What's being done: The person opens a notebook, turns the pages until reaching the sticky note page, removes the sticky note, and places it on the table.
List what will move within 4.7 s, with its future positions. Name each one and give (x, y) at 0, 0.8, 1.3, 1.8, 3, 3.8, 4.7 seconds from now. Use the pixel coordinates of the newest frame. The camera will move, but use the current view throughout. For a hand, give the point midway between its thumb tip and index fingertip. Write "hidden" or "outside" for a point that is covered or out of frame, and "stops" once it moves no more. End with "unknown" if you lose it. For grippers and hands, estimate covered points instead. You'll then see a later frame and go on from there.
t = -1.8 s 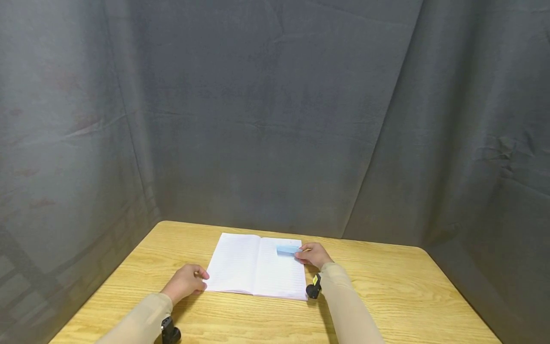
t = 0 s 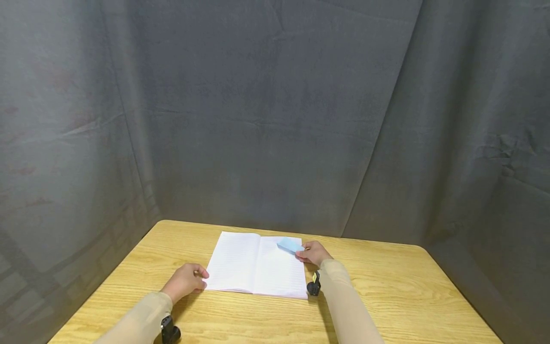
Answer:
blue sticky note: (290, 247) (290, 246) (290, 247) (292, 247) (319, 258) (318, 260) (317, 262)
right hand: (301, 256) (301, 256) (302, 257) (304, 256) (332, 267) (331, 269) (333, 272)

